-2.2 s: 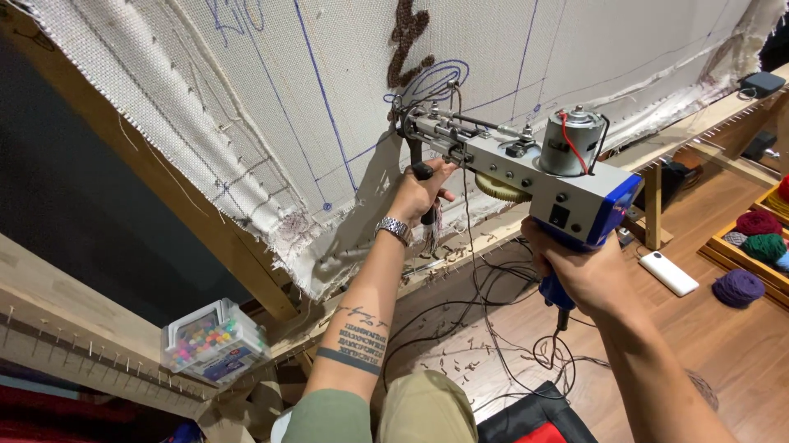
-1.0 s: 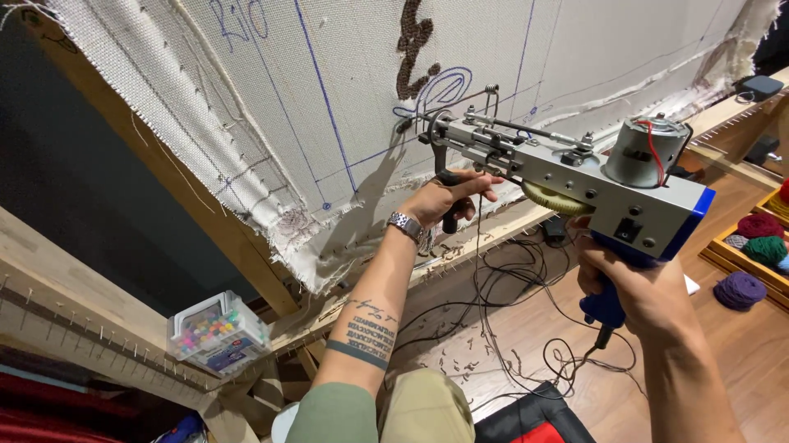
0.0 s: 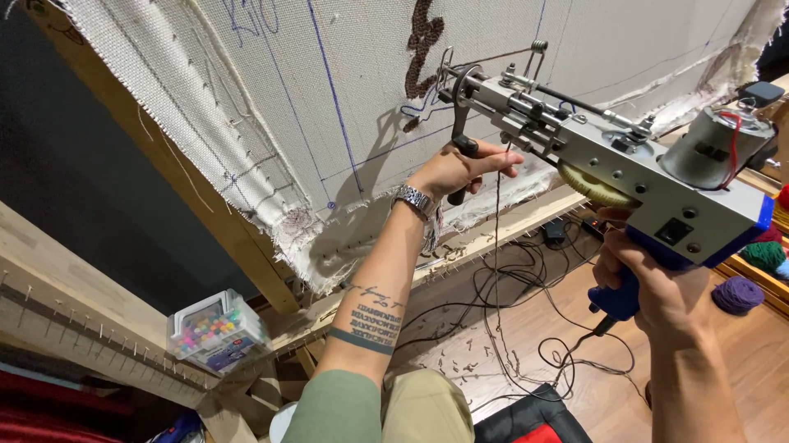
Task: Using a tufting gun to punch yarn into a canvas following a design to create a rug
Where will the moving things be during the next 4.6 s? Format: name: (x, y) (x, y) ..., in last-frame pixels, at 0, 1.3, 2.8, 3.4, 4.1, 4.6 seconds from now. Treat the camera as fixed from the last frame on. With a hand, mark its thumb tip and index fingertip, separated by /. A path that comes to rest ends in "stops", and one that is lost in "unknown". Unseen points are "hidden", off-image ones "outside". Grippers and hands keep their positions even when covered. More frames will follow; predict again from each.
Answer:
grey and blue tufting gun: (623, 175) (442, 268) (476, 242) (576, 207) (589, 184) (590, 184)
left hand: (513, 159)/(521, 159) (358, 282)/(368, 286) (386, 261)/(390, 276) (471, 218)/(482, 217) (480, 183)/(490, 188) (480, 183)/(490, 188)
right hand: (615, 244)/(600, 215) (409, 141)/(406, 112) (565, 167)/(498, 204) (584, 254)/(591, 260) (584, 231)/(593, 232) (585, 236)/(600, 242)

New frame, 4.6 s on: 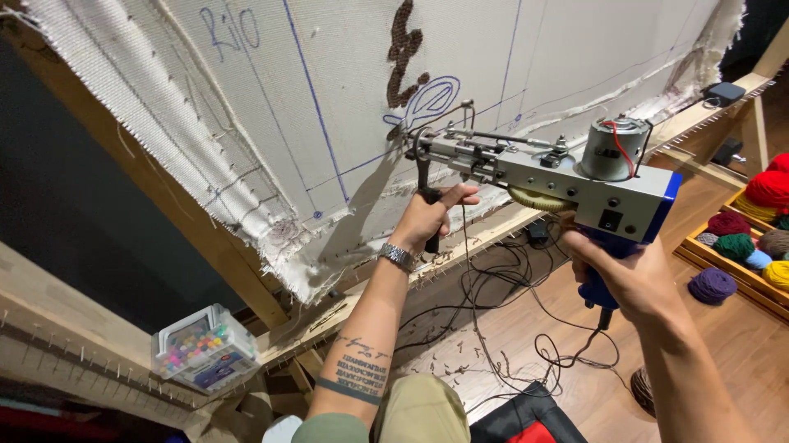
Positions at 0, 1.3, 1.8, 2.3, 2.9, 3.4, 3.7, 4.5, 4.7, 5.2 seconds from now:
grey and blue tufting gun: (570, 185) (571, 218) (580, 220) (584, 232) (587, 219) (585, 203) (578, 190) (555, 180) (541, 180) (518, 178)
left hand: (464, 187)/(475, 191) (463, 214)/(472, 221) (464, 225)/(471, 226) (467, 246)/(483, 238) (472, 250)/(476, 247) (466, 229)/(478, 211) (481, 190)/(479, 192) (467, 180)/(469, 185) (460, 178)/(465, 184) (439, 175)/(443, 178)
right hand: (567, 235)/(581, 240) (605, 236)/(613, 212) (665, 240)/(653, 174) (587, 272)/(597, 278) (591, 266)/(598, 262) (589, 251)/(595, 254) (579, 236)/(588, 243) (552, 225)/(567, 230) (538, 221)/(553, 235) (497, 225)/(508, 236)

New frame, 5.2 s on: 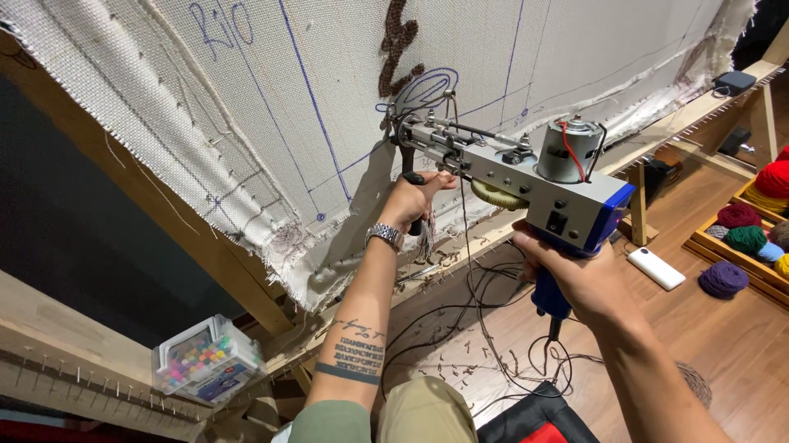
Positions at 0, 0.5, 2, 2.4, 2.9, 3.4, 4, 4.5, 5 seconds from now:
grey and blue tufting gun: (533, 182) (521, 180) (612, 188) (626, 182) (600, 202) (587, 193) (590, 188) (619, 191) (612, 190)
left hand: (446, 178)/(450, 181) (437, 176)/(441, 179) (495, 185)/(507, 183) (499, 175)/(510, 173) (495, 204)/(501, 202) (484, 201)/(488, 199) (470, 190)/(475, 172) (412, 136)/(415, 134) (456, 196)/(466, 179)
right hand: (514, 235)/(526, 248) (511, 236)/(519, 247) (616, 258)/(627, 258) (631, 252)/(618, 235) (604, 258)/(593, 241) (587, 247)/(579, 235) (602, 248)/(590, 231) (634, 247)/(613, 230) (619, 249)/(603, 230)

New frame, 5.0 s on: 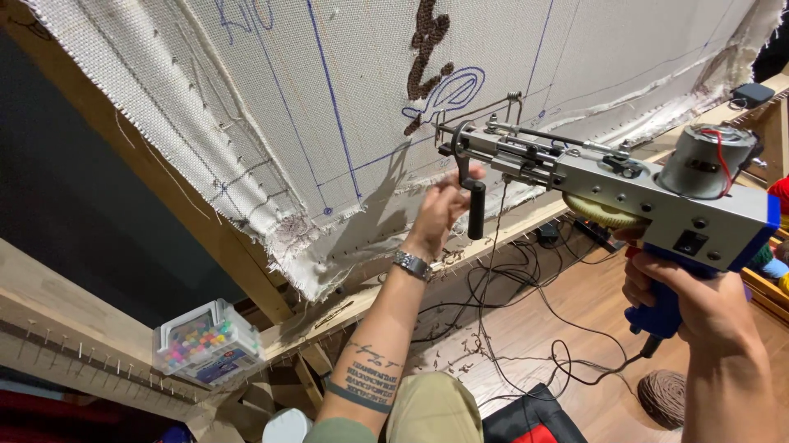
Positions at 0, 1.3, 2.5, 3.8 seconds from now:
grey and blue tufting gun: (631, 197) (578, 187) (539, 167) (634, 195)
left hand: (468, 194)/(479, 177) (471, 182)/(476, 175) (442, 162)/(445, 148) (510, 188)/(513, 187)
right hand: (634, 257)/(618, 237) (578, 242)/(576, 230) (534, 219)/(533, 216) (636, 260)/(630, 252)

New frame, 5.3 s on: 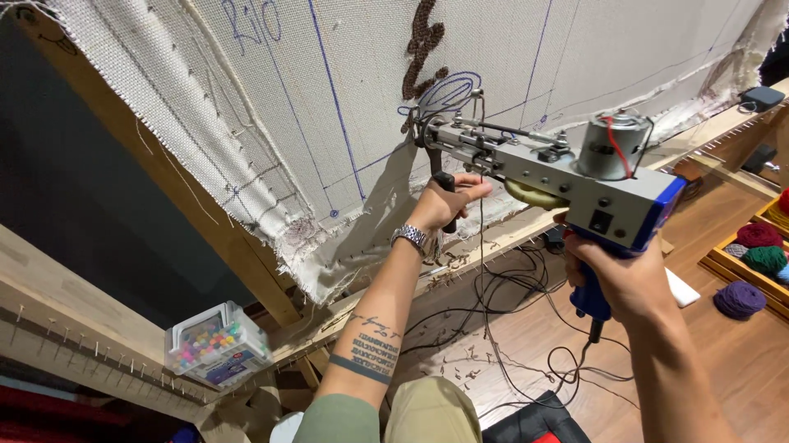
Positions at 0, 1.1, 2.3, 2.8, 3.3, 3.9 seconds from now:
grey and blue tufting gun: (567, 185) (544, 165) (680, 203) (676, 212) (676, 214) (653, 214)
left hand: (491, 187)/(488, 186) (471, 162)/(471, 159) (533, 190)/(520, 178) (435, 131)/(431, 122) (449, 162)/(442, 159) (428, 123)/(406, 133)
right hand: (569, 237)/(567, 223) (544, 213)/(544, 214) (687, 271)/(667, 258) (680, 275)/(673, 266) (681, 276)/(667, 257) (672, 271)/(654, 258)

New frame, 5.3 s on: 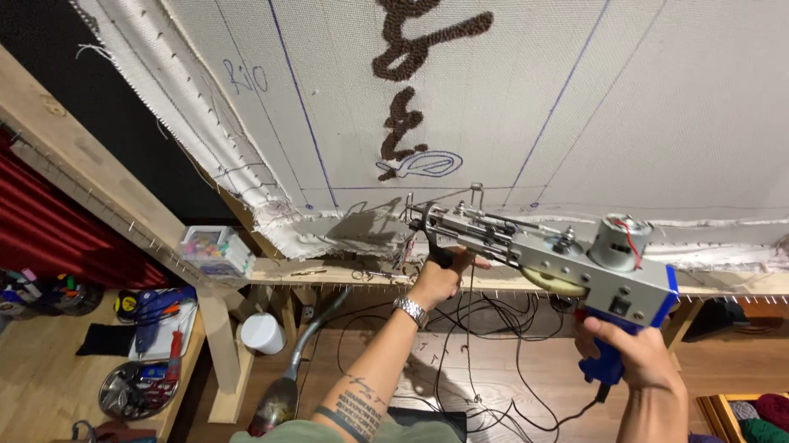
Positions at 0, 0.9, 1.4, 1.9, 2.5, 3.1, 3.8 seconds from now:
grey and blue tufting gun: (573, 271) (543, 269) (589, 288) (598, 295) (534, 301) (485, 325) (415, 334)
left hand: (472, 258)/(486, 265) (447, 235)/(451, 245) (484, 263)/(486, 256) (480, 283)/(476, 287) (435, 274)/(439, 274) (410, 283)/(410, 287) (385, 287)/(394, 283)
right hand: (585, 324)/(591, 320) (537, 310)/(538, 309) (619, 334)/(602, 312) (596, 346)/(607, 348) (516, 341)/(528, 343) (459, 370)/(463, 360) (369, 377)/(378, 370)

